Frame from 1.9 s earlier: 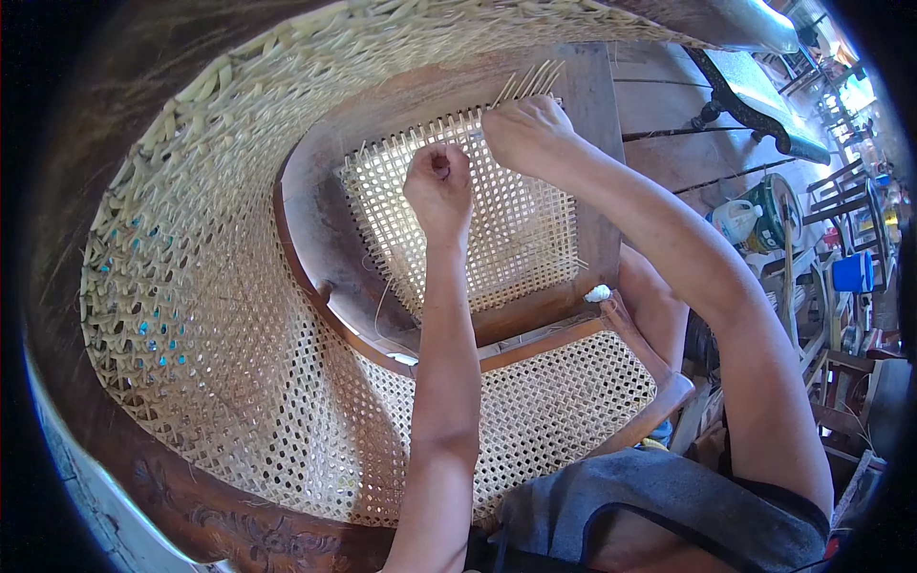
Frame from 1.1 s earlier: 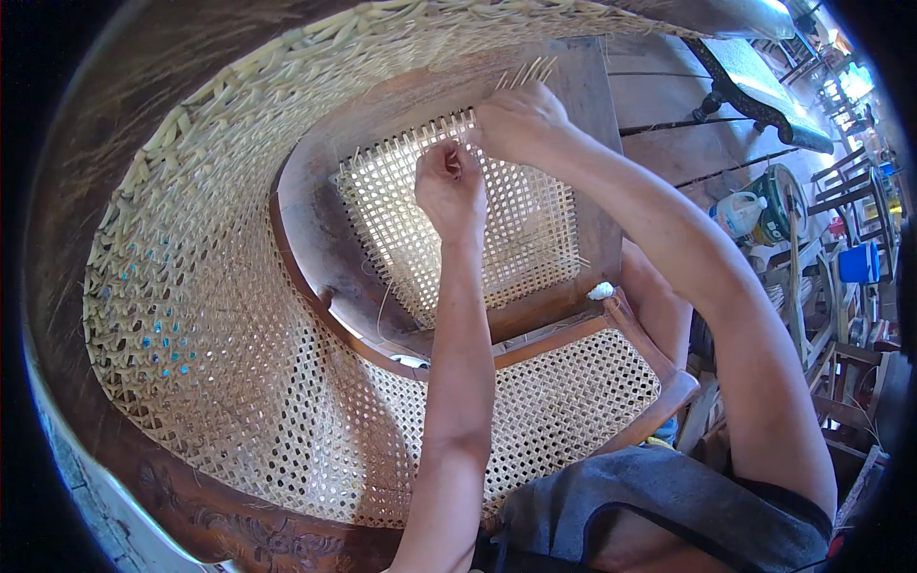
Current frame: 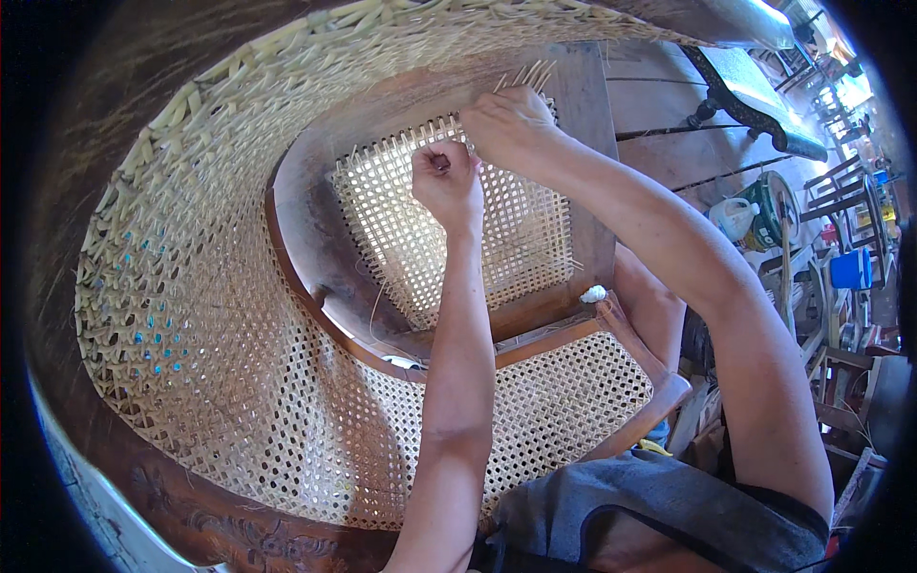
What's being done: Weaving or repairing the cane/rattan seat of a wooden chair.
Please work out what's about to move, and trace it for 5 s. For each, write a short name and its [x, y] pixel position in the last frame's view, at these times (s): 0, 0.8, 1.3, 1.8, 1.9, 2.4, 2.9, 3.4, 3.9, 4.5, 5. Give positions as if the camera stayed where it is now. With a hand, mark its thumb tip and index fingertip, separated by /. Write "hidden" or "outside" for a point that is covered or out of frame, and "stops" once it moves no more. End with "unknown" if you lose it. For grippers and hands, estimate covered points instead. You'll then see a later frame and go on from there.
small metal weaving tool: hidden hidden [488, 115] [495, 123] [497, 125] [489, 108] [512, 148] [535, 193] [396, 292] [361, 289] [367, 289]
yellow-handled scissors: [653, 448] hidden hidden hidden hidden hidden hidden hidden [657, 467] [669, 493] [423, 332]
left hand: [463, 146]/[454, 152] [463, 139]/[457, 141] [463, 117]/[470, 127] [459, 125]/[461, 131] [459, 123]/[463, 131] [469, 125]/[463, 124] [471, 127]/[465, 129] [557, 238]/[560, 228] [424, 284]/[435, 286] [373, 287]/[373, 286] [382, 288]/[387, 290]
right hand: [483, 134]/[485, 131] [498, 97]/[529, 95] [495, 113]/[523, 121] [490, 126]/[511, 133] [490, 126]/[510, 133] [511, 121]/[516, 125] [475, 114]/[505, 122] [544, 196]/[546, 199] [650, 450]/[650, 429] [671, 454]/[658, 413] [423, 319]/[415, 305]

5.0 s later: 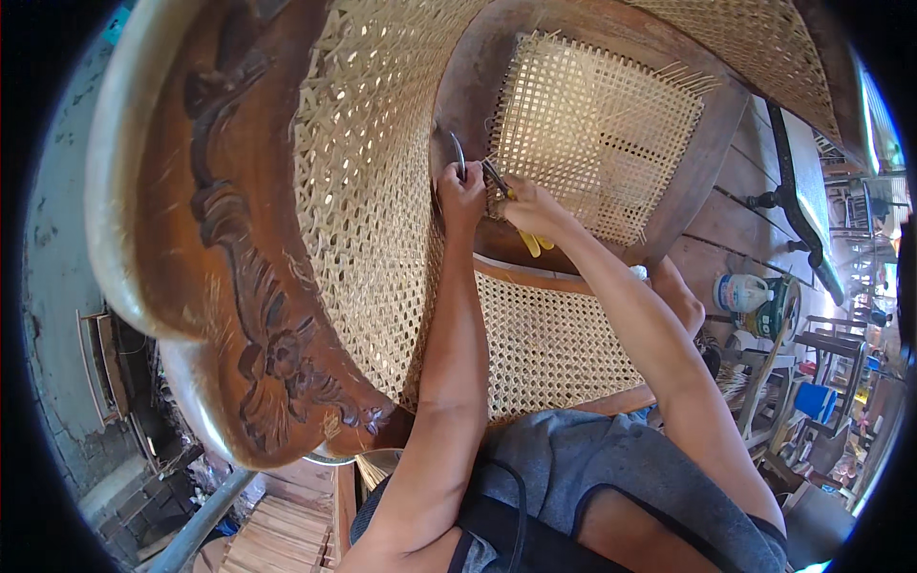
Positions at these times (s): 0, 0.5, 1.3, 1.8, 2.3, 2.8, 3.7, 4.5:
small metal weaving tool: [458, 155] [437, 163] [454, 159] [457, 166] [457, 166] [451, 161] [695, 193] [729, 122]
yellow-handled scissors: [517, 209] [600, 341] hidden hidden hidden hidden [656, 439] hidden
long thin cane strand: [479, 162] [480, 160] [481, 158] hidden hidden hidden hidden [484, 130]
left hand: [476, 159]/[474, 166] [466, 160]/[467, 171] [477, 157]/[482, 171] [480, 161]/[481, 175] [485, 158]/[481, 175] [476, 169]/[477, 172] [627, 221]/[625, 219] [487, 147]/[480, 149]
right hand: [502, 206]/[496, 192] [579, 348]/[581, 331] [571, 258]/[563, 253] [503, 161]/[497, 155] [503, 156]/[503, 151] [505, 168]/[498, 160] [685, 198]/[683, 196] [721, 106]/[715, 112]

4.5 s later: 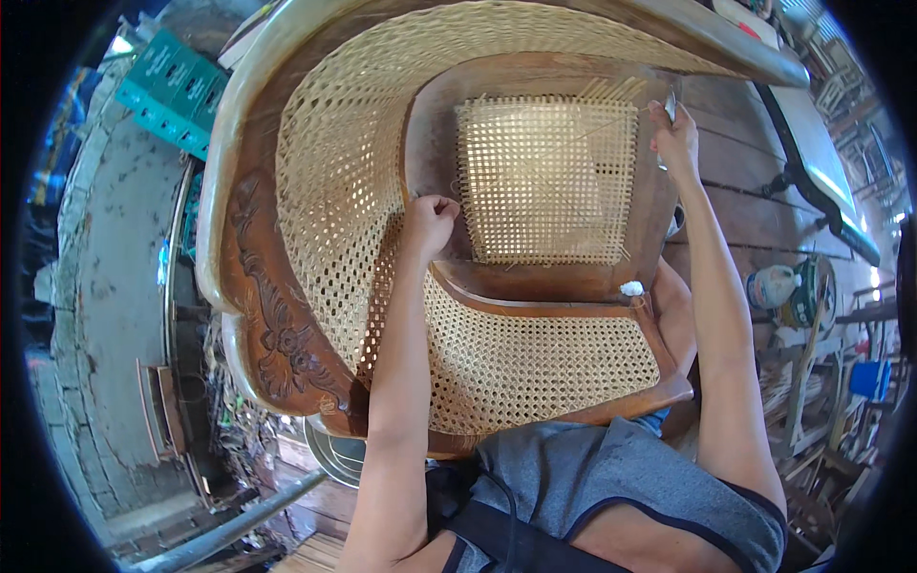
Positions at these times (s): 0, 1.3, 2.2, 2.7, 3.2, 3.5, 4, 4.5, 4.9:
small metal weaving tool: [669, 115] hidden hidden hidden [493, 179] [490, 180] [486, 180] [525, 152] [466, 178]
long thin cane strand: [454, 192] [464, 252] hidden hidden [478, 178] [461, 197] [433, 228] hidden hidden
left hand: [458, 206]/[456, 208] [463, 195]/[461, 194] [464, 190]/[461, 188] [471, 177]/[470, 171] [473, 178]/[471, 178] [469, 183]/[467, 187] [481, 187]/[476, 182] [459, 191]/[454, 189] [464, 200]/[459, 198]
right hand: [654, 102]/[655, 111] [498, 196]/[504, 191] [490, 188]/[493, 188] [523, 151]/[548, 158] [509, 186]/[514, 189] [494, 183]/[496, 184] [498, 181]/[504, 182] [515, 157]/[527, 170] [473, 185]/[479, 176]

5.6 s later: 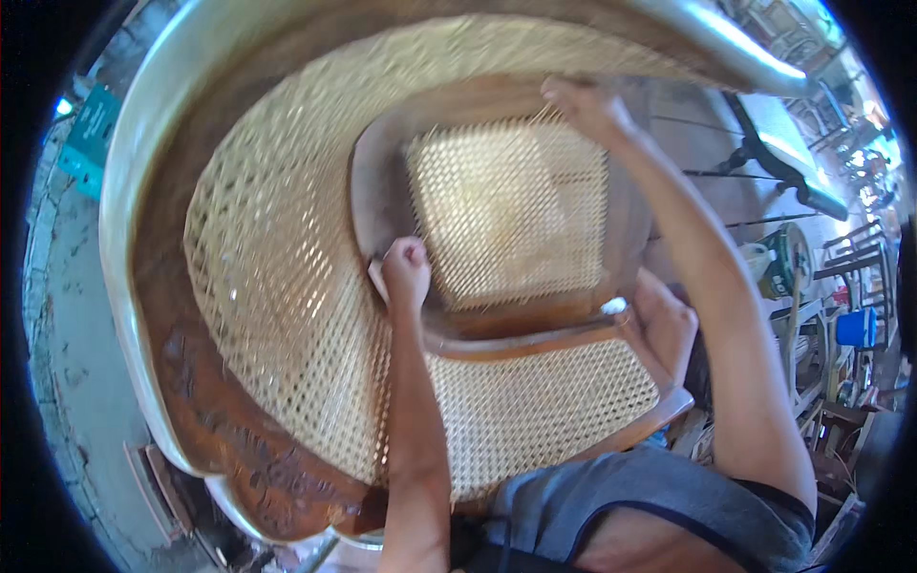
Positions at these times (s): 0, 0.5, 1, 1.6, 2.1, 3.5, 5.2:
small metal weaving tool: hidden hidden [541, 211] [462, 206] hidden hidden hidden
long thin cane strand: hidden hidden hidden [434, 220] [444, 215] [413, 289] [414, 273]
left hand: [419, 245]/[420, 245] [449, 212]/[445, 201] [436, 209]/[435, 199] [426, 228]/[422, 225] [432, 224]/[429, 226] [453, 210]/[445, 208] [457, 206]/[451, 204]
right hand: [554, 97]/[554, 85] [559, 94]/[563, 89] [544, 215]/[545, 214] [481, 211]/[484, 214] [466, 210]/[472, 210] [476, 201]/[479, 204] [485, 190]/[499, 192]

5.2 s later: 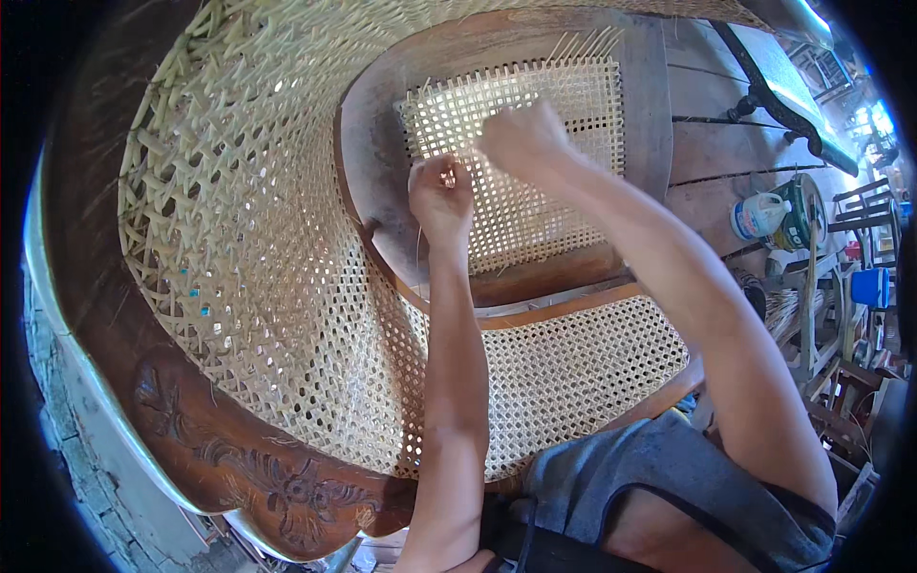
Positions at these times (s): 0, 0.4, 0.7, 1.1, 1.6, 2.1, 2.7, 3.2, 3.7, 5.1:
long thin cane strand: [420, 241] [437, 197] [441, 197] [434, 215] [422, 244] [421, 261] [427, 268] [419, 248] [422, 239] [426, 224]
left hand: [460, 164]/[453, 162] [450, 184]/[440, 183] [449, 189]/[443, 186] [454, 182]/[443, 180] [466, 122]/[477, 117] [452, 157]/[447, 160] [458, 153]/[450, 154] [495, 130]/[485, 115] [464, 139]/[466, 144] [470, 155]/[466, 149]
right hand: [491, 144]/[505, 146] [475, 153]/[484, 151] [483, 145]/[493, 134] [537, 55]/[527, 34] [535, 69]/[531, 72] [498, 144]/[499, 145] [497, 135]/[496, 131] [531, 100]/[562, 105] [504, 133]/[508, 135] [534, 89]/[525, 81]

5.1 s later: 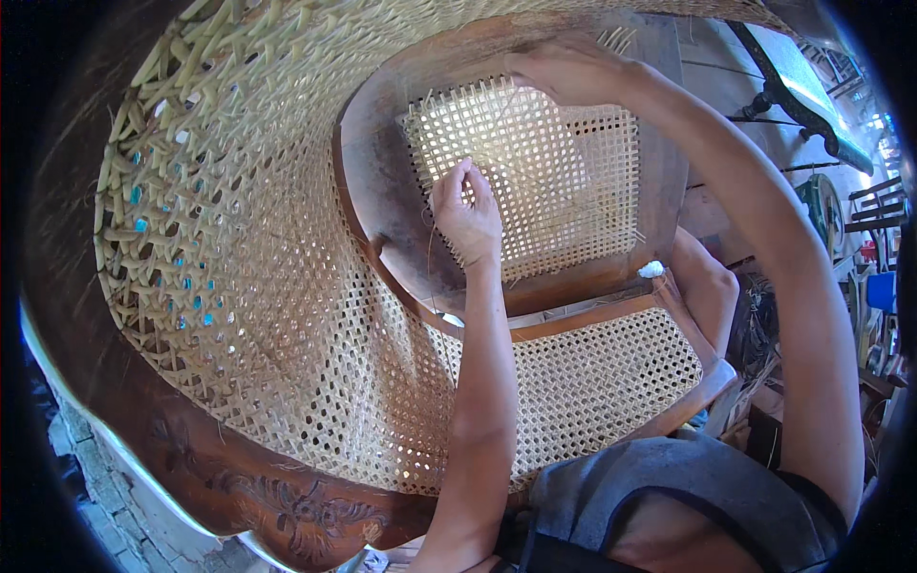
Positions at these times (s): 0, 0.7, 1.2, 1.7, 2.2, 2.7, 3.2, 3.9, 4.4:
small metal weaving tool: hidden hidden [505, 137] [562, 139] [493, 137] hidden hidden [516, 112] hidden
long thin cane strand: [431, 244] [427, 259] [426, 265] [432, 245] [429, 264] [426, 263] [425, 255] stops
left hand: [473, 171]/[468, 165] [472, 131]/[475, 120] [444, 154]/[448, 142] [501, 134]/[496, 126] [458, 154]/[456, 150] [469, 150]/[459, 156] [482, 153]/[477, 152] [470, 127]/[472, 125] [469, 144]/[465, 149]
right hand: [535, 99]/[526, 91] [521, 77]/[526, 85] [534, 137]/[535, 138] [573, 139]/[582, 142] [519, 138]/[514, 136] [506, 136]/[505, 135] [531, 107]/[555, 106] [536, 109]/[549, 114] [511, 126]/[509, 127]

